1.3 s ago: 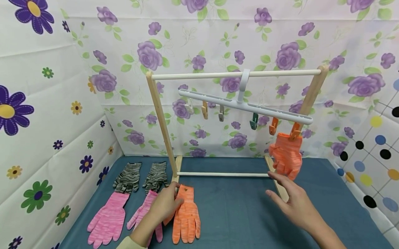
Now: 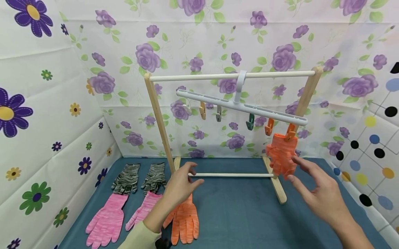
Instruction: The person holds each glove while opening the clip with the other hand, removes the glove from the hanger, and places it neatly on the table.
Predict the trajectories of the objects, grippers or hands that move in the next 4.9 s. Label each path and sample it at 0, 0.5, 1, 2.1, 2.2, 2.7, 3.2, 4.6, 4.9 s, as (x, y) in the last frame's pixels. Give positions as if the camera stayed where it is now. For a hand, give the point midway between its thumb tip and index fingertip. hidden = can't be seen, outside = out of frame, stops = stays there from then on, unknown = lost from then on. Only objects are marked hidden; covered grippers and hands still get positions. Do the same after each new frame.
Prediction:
orange knit glove: (282, 155) (282, 155) (282, 155) (282, 155) (282, 155) (286, 158) (283, 165) (284, 172) (284, 172)
left hand: (199, 171) (219, 162) (237, 156) (270, 139) (272, 138) (275, 143) (275, 149) (276, 158) (275, 158)
right hand: (285, 165) (294, 159) (298, 149) (298, 137) (298, 136) (292, 134) (285, 137) stops

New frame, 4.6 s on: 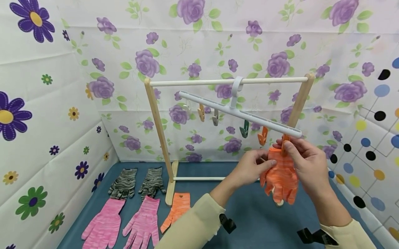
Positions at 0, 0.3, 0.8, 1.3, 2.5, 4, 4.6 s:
orange knit glove: (281, 174) (280, 174) (276, 175) (273, 174) (244, 176) (222, 182) (216, 190)
left hand: (272, 160) (271, 161) (269, 160) (265, 161) (237, 164) (216, 169) (209, 177)
right hand: (279, 140) (280, 140) (280, 139) (281, 139) (282, 138) (281, 146) (276, 156)

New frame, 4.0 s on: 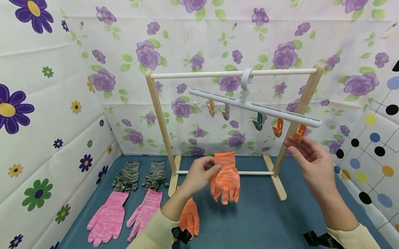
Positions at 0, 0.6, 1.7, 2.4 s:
orange knit glove: (225, 177) (218, 185) (216, 201) (215, 206)
left hand: (219, 164) (212, 172) (208, 187) (208, 186)
right hand: (287, 141) (280, 152) (273, 170) (275, 179)

